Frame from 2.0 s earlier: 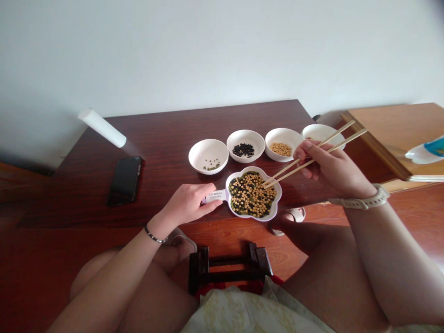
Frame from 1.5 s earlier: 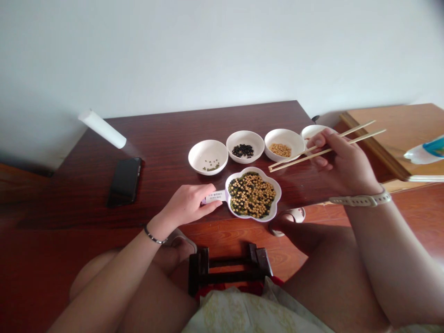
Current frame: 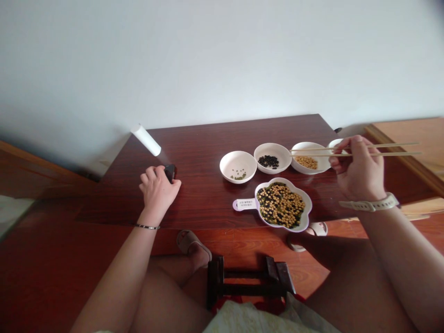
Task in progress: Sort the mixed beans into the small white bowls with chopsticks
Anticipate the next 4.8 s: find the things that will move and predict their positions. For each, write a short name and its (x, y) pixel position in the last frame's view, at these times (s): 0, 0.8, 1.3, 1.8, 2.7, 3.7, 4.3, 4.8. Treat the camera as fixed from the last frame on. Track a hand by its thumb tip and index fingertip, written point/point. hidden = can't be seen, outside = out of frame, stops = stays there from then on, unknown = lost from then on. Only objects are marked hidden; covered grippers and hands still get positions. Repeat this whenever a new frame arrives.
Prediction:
pair of wooden chopsticks: (354, 151) (340, 153) (334, 154) (335, 154) (337, 154) (336, 153) (330, 155) (328, 156)
left hand: (176, 181)/(167, 170) (152, 179)/(149, 169) (156, 185)/(152, 173) (156, 192)/(153, 174) (157, 191)/(152, 173) (156, 184)/(150, 171) (152, 208)/(152, 180) (154, 195)/(151, 178)
right hand: (352, 137)/(345, 148) (334, 142)/(330, 151) (329, 144)/(325, 152) (331, 142)/(325, 153) (333, 142)/(327, 153) (329, 142)/(324, 152) (322, 145)/(319, 154) (321, 145)/(318, 155)

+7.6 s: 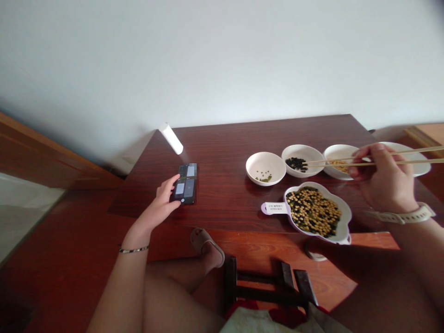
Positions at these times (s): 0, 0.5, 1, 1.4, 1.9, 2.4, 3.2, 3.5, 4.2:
pair of wooden chopsticks: (375, 159) (376, 158) (378, 158) (378, 158) (377, 159) (390, 162) (390, 162) (387, 162) (382, 162)
left hand: (180, 201)/(180, 177) (180, 187)/(178, 174) (185, 185)/(178, 173) (187, 181)/(185, 171) (177, 201)/(179, 175) (178, 202)/(179, 176) (179, 195)/(178, 175) (183, 192)/(184, 176) (185, 190)/(187, 176)
right hand: (372, 147)/(363, 157) (371, 145)/(363, 157) (373, 146)/(364, 157) (372, 145)/(363, 157) (373, 146)/(365, 157) (390, 147)/(379, 159) (393, 148)/(380, 159) (389, 147)/(379, 159) (388, 148)/(377, 159)

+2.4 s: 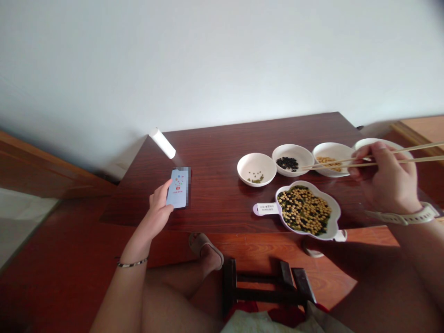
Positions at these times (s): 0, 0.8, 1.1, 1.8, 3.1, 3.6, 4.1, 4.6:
pair of wooden chopsticks: (372, 160) (372, 160) (369, 160) (365, 160) (361, 160) stops
left hand: (170, 208)/(171, 181) (171, 201)/(170, 181) (175, 197)/(176, 181) (177, 195)/(179, 181) stops

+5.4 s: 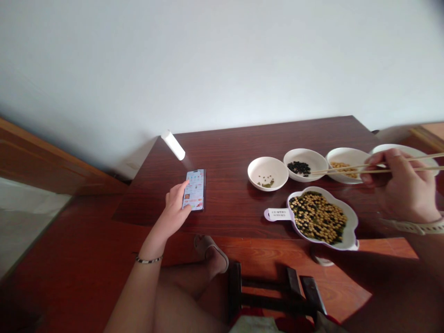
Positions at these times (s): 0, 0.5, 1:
left hand: (188, 204)/(189, 182) (189, 205)/(190, 182) (192, 192)/(187, 179)

